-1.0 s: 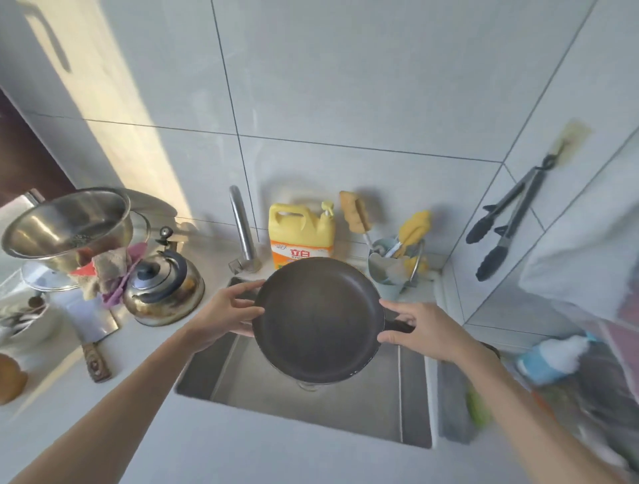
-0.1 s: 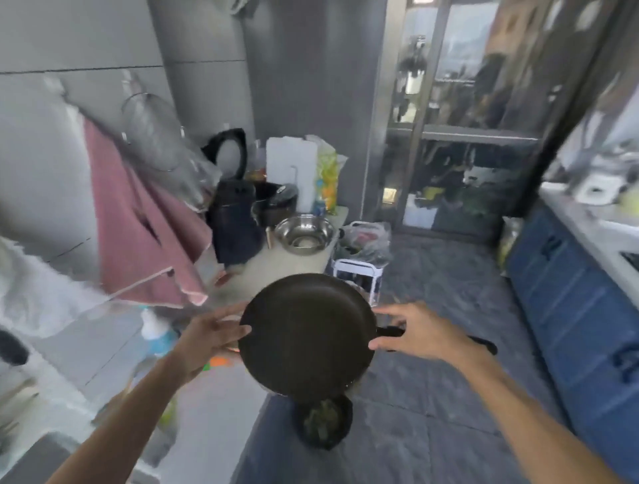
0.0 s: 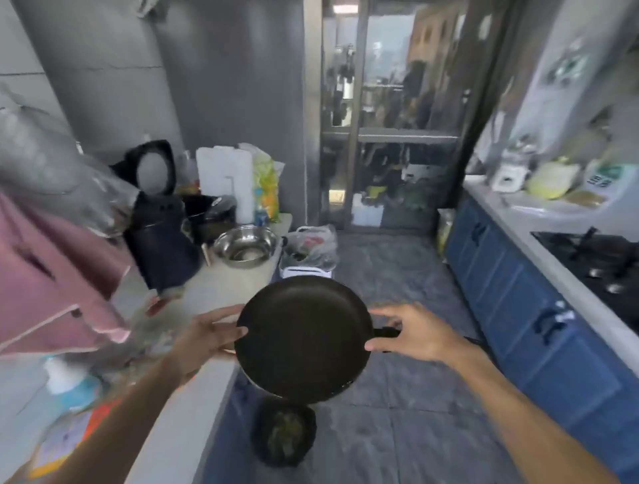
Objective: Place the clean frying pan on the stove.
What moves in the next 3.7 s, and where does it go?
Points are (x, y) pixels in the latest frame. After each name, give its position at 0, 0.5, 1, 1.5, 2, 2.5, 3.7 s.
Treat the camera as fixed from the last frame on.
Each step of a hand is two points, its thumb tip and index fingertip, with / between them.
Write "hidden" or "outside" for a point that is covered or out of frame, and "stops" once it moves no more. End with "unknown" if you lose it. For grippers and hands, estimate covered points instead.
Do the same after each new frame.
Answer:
black frying pan: (304, 339) (555, 327) outside outside outside (569, 207) (535, 223)
left hand: (246, 336)/(248, 312) (491, 294)/(499, 277) outside outside (601, 243)/(609, 235) (538, 198)/(543, 193) (515, 214)/(521, 214)
right hand: (364, 350)/(360, 312) (637, 369)/outside outside outside outside (602, 209)/(608, 210) (551, 228)/(564, 232)

